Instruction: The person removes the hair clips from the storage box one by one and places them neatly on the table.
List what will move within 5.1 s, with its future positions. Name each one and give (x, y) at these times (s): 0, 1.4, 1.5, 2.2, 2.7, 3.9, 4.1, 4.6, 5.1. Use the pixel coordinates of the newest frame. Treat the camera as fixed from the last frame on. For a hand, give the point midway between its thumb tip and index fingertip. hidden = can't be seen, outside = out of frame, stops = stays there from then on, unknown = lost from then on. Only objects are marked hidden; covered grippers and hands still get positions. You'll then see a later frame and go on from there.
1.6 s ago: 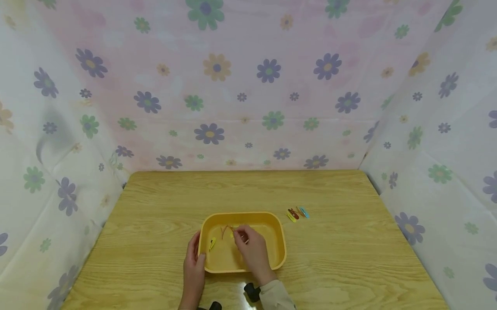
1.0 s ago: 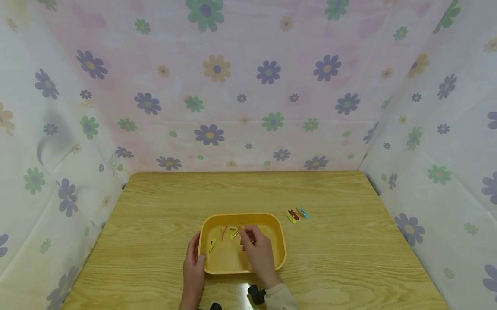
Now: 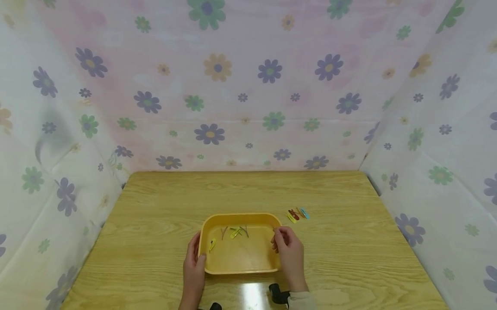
orange hair clip: (274, 230) (295, 234) (295, 234) (295, 234) (291, 229) (286, 219) (285, 218) stops
right hand: (280, 232) (303, 240) (302, 241) (301, 239) (297, 234) (291, 224) stops

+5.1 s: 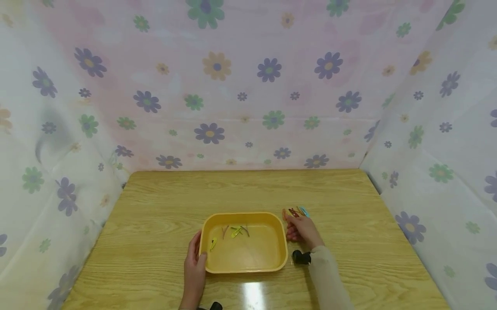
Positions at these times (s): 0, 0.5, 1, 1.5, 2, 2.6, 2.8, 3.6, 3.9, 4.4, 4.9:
right hand: (291, 224) (293, 221) (285, 213) (273, 214) (260, 217) (253, 222) (250, 224) (239, 232) (240, 237) (243, 232) (251, 236)

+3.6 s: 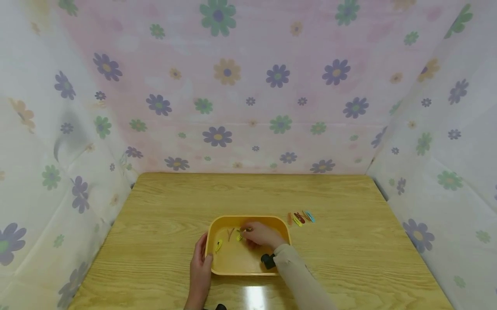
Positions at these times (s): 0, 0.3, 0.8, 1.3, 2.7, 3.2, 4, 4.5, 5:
blue hair clip: hidden hidden hidden hidden (249, 236) (248, 238) (249, 236) (255, 235) (261, 230)
right hand: (244, 234) (245, 239) (248, 235) (257, 238) (252, 242) (252, 244) (254, 239) (260, 239) (266, 234)

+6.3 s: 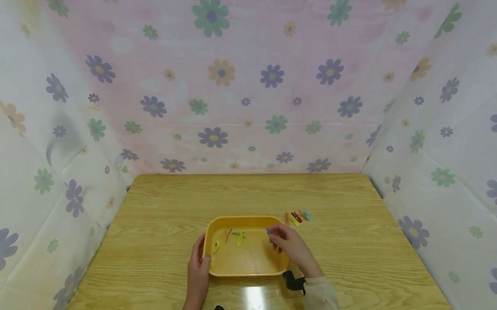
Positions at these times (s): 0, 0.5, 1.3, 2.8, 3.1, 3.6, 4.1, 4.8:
blue hair clip: (269, 232) (271, 232) (281, 227) (296, 232) (299, 233) (302, 232) (303, 230) (306, 227)
right hand: (273, 235) (276, 234) (288, 234) (301, 240) (304, 241) (307, 239) (309, 237) (313, 234)

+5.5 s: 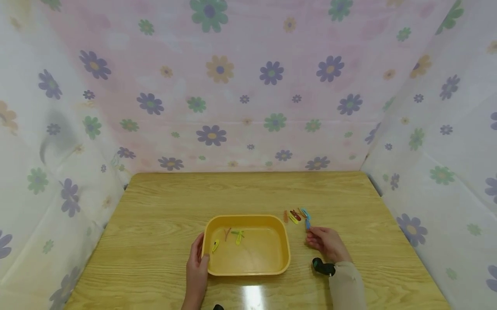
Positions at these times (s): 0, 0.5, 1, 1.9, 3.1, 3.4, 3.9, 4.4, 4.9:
right hand: (314, 230) (315, 230) (315, 230) (317, 229) (316, 233) (314, 234) (310, 235) (308, 232) (300, 229)

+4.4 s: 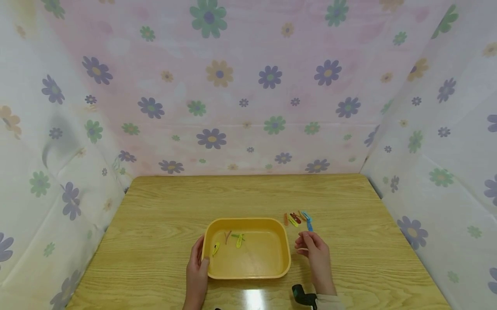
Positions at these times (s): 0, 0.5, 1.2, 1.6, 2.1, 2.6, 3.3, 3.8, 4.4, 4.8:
green hair clip: (235, 235) (235, 235) (235, 235) (235, 235) (235, 235) (235, 235) (236, 241) (237, 251) (244, 250) (246, 250)
yellow hair clip: (239, 242) (239, 242) (239, 242) (239, 242) (239, 242) (239, 242) (240, 247) (242, 253) (248, 251) hidden
right hand: (308, 234) (300, 232) (271, 240) (258, 245) (245, 239) (243, 235) (242, 245) (245, 248) (252, 248) (252, 243)

